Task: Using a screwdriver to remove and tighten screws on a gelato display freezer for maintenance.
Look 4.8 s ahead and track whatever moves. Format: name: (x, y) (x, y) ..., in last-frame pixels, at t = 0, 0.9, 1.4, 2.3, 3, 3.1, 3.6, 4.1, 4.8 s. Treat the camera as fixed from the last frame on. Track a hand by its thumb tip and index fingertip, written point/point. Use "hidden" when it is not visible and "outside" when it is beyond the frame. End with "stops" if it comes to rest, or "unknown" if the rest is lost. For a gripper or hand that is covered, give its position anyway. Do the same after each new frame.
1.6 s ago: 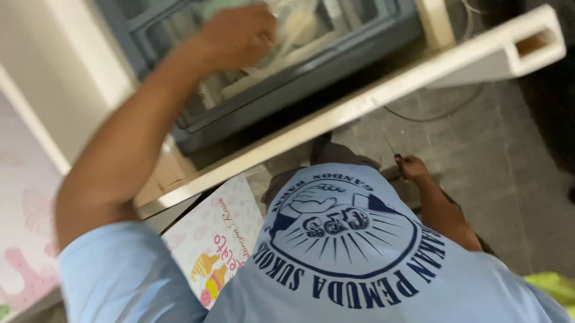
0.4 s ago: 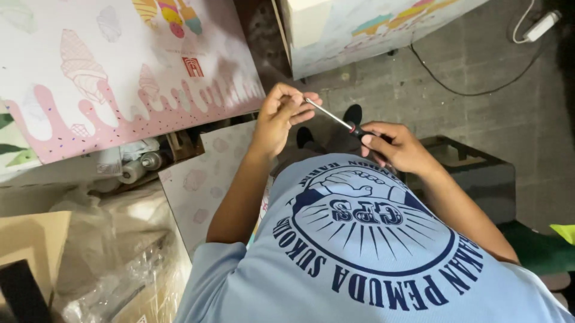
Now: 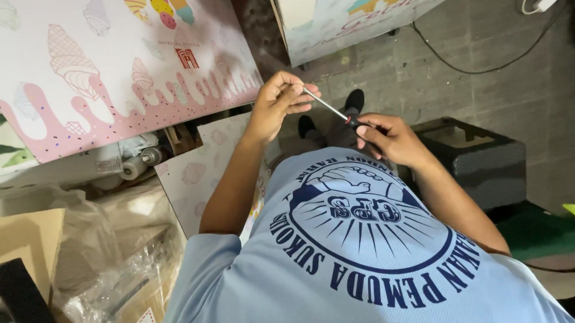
black-handled screwdriver: (347, 119) (321, 75) (320, 77) (317, 71) (318, 70) (318, 74) (320, 73) (316, 73) (320, 78)
left hand: (299, 86)/(300, 84) (298, 32)/(303, 23) (298, 35)/(299, 28) (299, 33)/(300, 26) (313, 53)/(314, 52) (314, 53)/(313, 53) (314, 58)/(315, 53) (314, 54)/(316, 51) (303, 39)/(305, 37)
right hand: (362, 130)/(353, 127) (324, 101)/(323, 75) (322, 99)/(321, 78) (317, 102)/(323, 92) (316, 94)/(322, 91) (323, 90)/(320, 93) (323, 89)/(324, 93) (323, 86)/(322, 92) (326, 88)/(318, 103)

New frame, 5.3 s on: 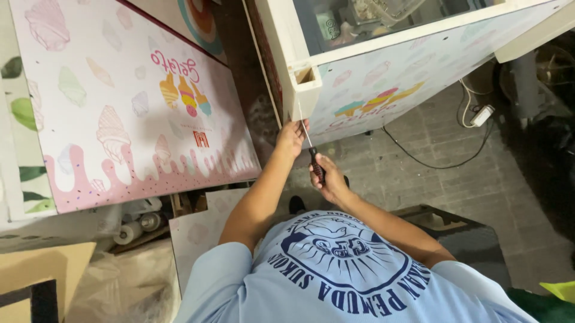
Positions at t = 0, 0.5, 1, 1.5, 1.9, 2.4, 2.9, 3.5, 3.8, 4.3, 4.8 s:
black-handled screwdriver: (312, 148) (304, 155) (308, 153) (308, 153) (306, 153) (304, 149) (304, 145) (303, 138) (306, 139) (308, 144) (308, 144)
left hand: (296, 117)/(297, 116) (300, 125)/(295, 125) (300, 123)/(296, 122) (301, 126)/(295, 125) (299, 124)/(297, 125) (296, 120)/(295, 121) (294, 118)/(293, 118) (302, 132)/(311, 134) (300, 126)/(310, 129) (297, 113)/(302, 114) (298, 114)/(300, 115)
right hand: (319, 155)/(312, 163) (314, 154)/(298, 168) (320, 165)/(310, 168) (313, 169)/(310, 172) (314, 166)/(312, 164) (317, 160)/(309, 169) (310, 159)/(309, 156) (310, 153)/(308, 152) (320, 149)/(305, 158) stops

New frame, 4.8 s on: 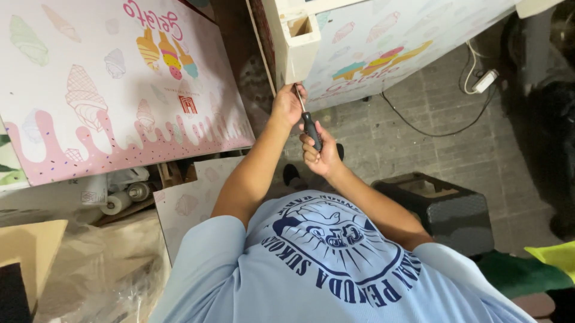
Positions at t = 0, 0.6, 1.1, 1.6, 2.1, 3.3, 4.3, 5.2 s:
black-handled screwdriver: (305, 114) (305, 116) (309, 115) (309, 117) (309, 117) (308, 120) (309, 120) (419, 154)
left hand: (294, 80)/(297, 81) (295, 82)/(295, 81) (295, 83)/(296, 81) (296, 86)/(298, 83) (297, 89)/(299, 84) (291, 90)/(291, 86) (290, 87)/(291, 82) outside
right hand: (319, 123)/(303, 127) (317, 124)/(304, 126) (321, 123)/(306, 131) (321, 123)/(305, 129) (321, 125)/(306, 133) (325, 119)/(309, 129) (324, 122)/(314, 128) (416, 153)/(415, 158)

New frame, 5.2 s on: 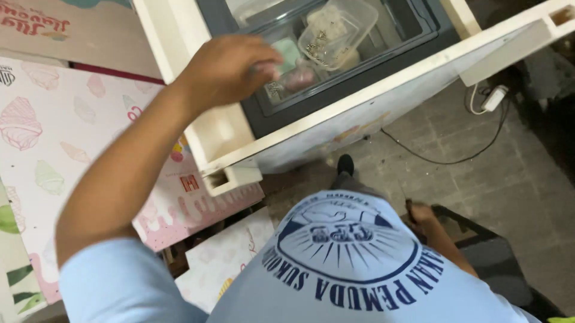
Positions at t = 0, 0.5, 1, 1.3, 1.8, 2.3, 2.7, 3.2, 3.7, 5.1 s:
black-handled screwdriver: (409, 205) (432, 180) (421, 172) (423, 170) (413, 171) (379, 179) (369, 194) (373, 220) (367, 234) (293, 227)
small metal screw: hidden hidden hidden hidden (228, 1) (280, 189) (290, 223) (293, 236) (302, 248) (267, 209)
left hand: (269, 72)/(275, 60) (304, 51)/(311, 51) (315, 49)/(317, 52) (321, 27)/(324, 23) (272, 17)/(267, 8) (299, 207)/(300, 208) (291, 222)/(289, 226) (289, 234)/(291, 242) (300, 251)/(296, 252) (263, 205)/(263, 205)
right hand: (405, 203)/(405, 209) (430, 183)/(428, 187) (422, 176)/(418, 178) (422, 173)/(419, 176) (414, 176)/(411, 178) (378, 183)/(377, 182) (363, 202)/(368, 201) (375, 235)/(378, 221) (379, 245)/(370, 238) (297, 239)/(295, 232)

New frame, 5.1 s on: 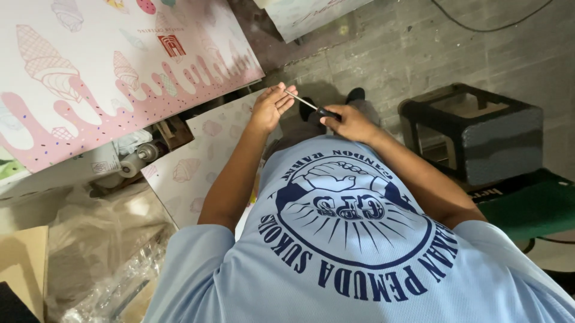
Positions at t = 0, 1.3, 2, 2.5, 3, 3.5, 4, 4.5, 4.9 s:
black-handled screwdriver: (318, 109) (296, 58) (296, 57) (303, 56) (298, 59) (299, 58) (299, 54) (295, 56) (295, 57)
left hand: (282, 84)/(281, 86) (273, 20)/(273, 22) (283, 38)/(288, 36) (293, 36)/(297, 35) (292, 34)/(290, 38) (291, 32)/(288, 38) (291, 31)/(290, 36) (287, 27)/(287, 36) (284, 27)/(282, 36)
right hand: (324, 121)/(320, 115) (300, 77)/(300, 59) (307, 60)/(300, 65) (314, 53)/(304, 66) (311, 70)/(306, 73) (312, 73)/(309, 75) (317, 73)/(310, 76) (317, 69)/(300, 79) (316, 68)/(299, 79)

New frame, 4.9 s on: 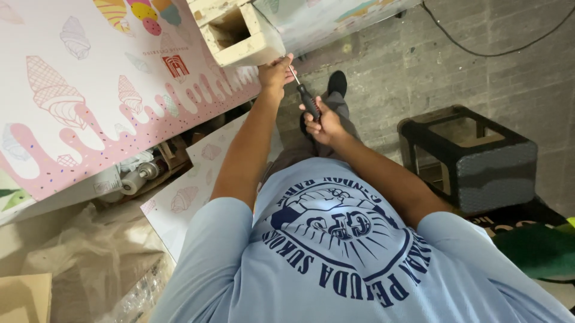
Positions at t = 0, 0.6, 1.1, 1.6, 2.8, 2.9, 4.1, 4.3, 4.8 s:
black-handled screwdriver: (300, 86) (299, 90) (301, 89) (297, 88) (302, 92) (305, 90) (441, 106) (444, 88) (447, 78)
left hand: (290, 57)/(288, 64) (288, 59)/(283, 60) (284, 55)/(279, 55) (286, 60)/(294, 63) (282, 67)/(272, 60) (281, 72)/(271, 65) outside outside outside
right hand: (320, 98)/(303, 107) (313, 106)/(311, 102) (304, 109)/(311, 94) (303, 102)/(303, 97) (301, 102)/(308, 98) (306, 97)/(306, 96) (443, 108)/(442, 111) (445, 90)/(443, 99) (448, 78)/(445, 90)

